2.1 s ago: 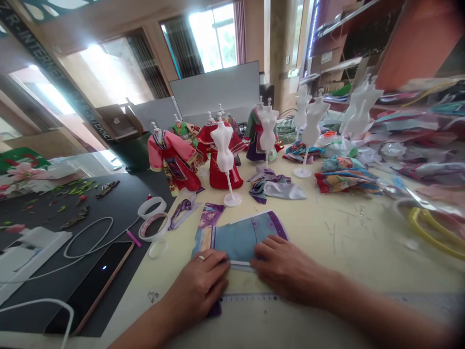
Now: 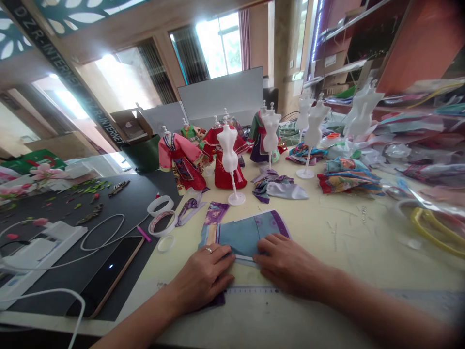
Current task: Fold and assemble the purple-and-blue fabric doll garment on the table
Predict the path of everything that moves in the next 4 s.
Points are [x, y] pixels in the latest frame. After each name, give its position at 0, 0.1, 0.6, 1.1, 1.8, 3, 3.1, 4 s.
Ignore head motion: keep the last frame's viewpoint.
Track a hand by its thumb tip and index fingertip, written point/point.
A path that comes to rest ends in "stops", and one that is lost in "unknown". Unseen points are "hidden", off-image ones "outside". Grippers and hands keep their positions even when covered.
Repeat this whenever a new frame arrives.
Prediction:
left hand: [231, 275]/[237, 258] [231, 272]/[237, 259] [231, 267]/[236, 259] [226, 258]/[233, 253] [228, 250]/[230, 257] [221, 247]/[226, 252] [221, 251]/[227, 252] [239, 241]/[239, 247]
right hand: [262, 264]/[264, 270] [263, 264]/[264, 270] [262, 265]/[264, 270] [263, 265]/[266, 271] [263, 263]/[265, 270] [239, 255]/[238, 253] [239, 247]/[239, 254] [251, 243]/[242, 246]

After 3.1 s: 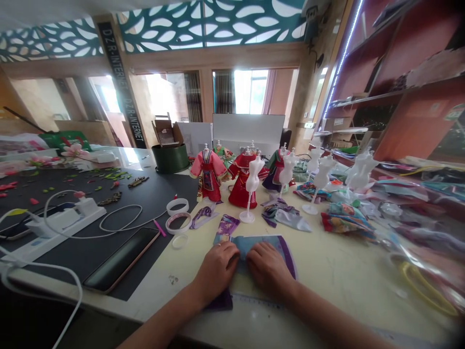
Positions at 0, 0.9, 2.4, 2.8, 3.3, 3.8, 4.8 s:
left hand: [237, 257]/[241, 259] [256, 251]/[253, 257] [259, 260]/[259, 266] [260, 263]/[261, 264] [261, 260]/[264, 263] [260, 259]/[262, 261] [258, 257]/[261, 261]
right hand: [251, 258]/[250, 265] [265, 255]/[256, 256] [258, 265]/[260, 272] [261, 266]/[262, 272] [263, 266]/[263, 269] [261, 261]/[262, 268] [259, 260]/[259, 270]

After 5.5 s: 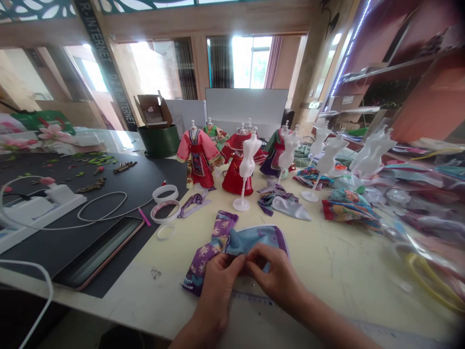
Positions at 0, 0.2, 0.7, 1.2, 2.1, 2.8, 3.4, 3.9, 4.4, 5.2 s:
left hand: [248, 254]/[250, 259] [247, 252]/[249, 257] [248, 254]/[251, 256] [250, 259]/[253, 258] [248, 257]/[252, 259] [249, 261]/[253, 263] [251, 263]/[253, 265] [251, 263]/[253, 267] [253, 266]/[255, 263] [250, 260]/[249, 271]
right hand: [250, 261]/[249, 267] [250, 255]/[251, 261] [252, 256]/[252, 262] [253, 259]/[254, 265] [256, 258]/[256, 265] [258, 261]/[258, 268] stops

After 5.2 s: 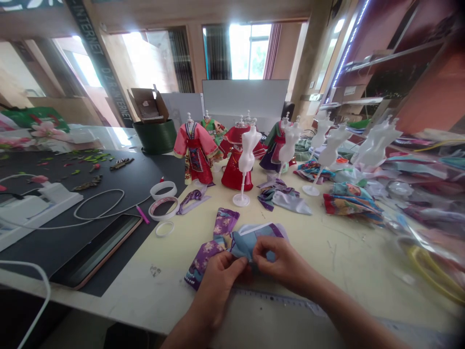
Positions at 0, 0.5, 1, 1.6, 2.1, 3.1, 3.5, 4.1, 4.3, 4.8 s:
left hand: [250, 256]/[249, 267] [251, 254]/[251, 261] [249, 254]/[252, 257] [248, 251]/[248, 261] [250, 254]/[251, 260] [248, 253]/[251, 253] [247, 251]/[247, 257] [246, 250]/[251, 255] [249, 254]/[252, 255] [254, 255]/[250, 264]

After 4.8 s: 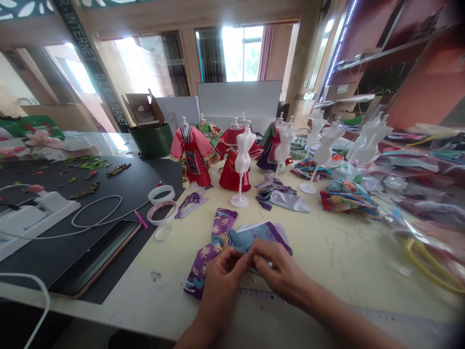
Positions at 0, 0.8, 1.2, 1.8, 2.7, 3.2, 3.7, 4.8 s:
left hand: [253, 254]/[250, 263] [237, 245]/[236, 252] [252, 250]/[249, 269] [251, 250]/[244, 263] [270, 286]/[275, 285] [278, 278]/[287, 278] [278, 278]/[285, 275] [266, 273]/[269, 282]
right hand: [257, 257]/[256, 270] [258, 249]/[249, 264] [271, 258]/[269, 283] [297, 265]/[299, 283] [292, 276]/[295, 297] [287, 280]/[288, 293] [286, 280]/[289, 292] [276, 280]/[275, 289]

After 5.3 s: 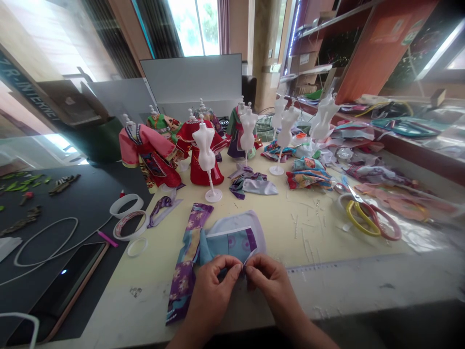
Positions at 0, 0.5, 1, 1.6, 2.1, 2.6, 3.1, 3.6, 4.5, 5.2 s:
left hand: [239, 263]/[243, 270] [240, 265]/[244, 270] [245, 277]/[252, 268] [244, 283]/[252, 275] [240, 282]/[248, 275] [239, 281]/[247, 275] [240, 282]/[247, 276] [238, 282]/[246, 276] [233, 280]/[243, 276] [233, 280]/[241, 286]
right hand: [246, 265]/[247, 275] [246, 268]/[248, 277] [253, 269]/[257, 280] [252, 276]/[260, 293] [254, 281]/[258, 295] [252, 282]/[256, 295] [249, 279]/[255, 294] [248, 281]/[254, 294] [247, 277]/[255, 288] [245, 277]/[250, 291]

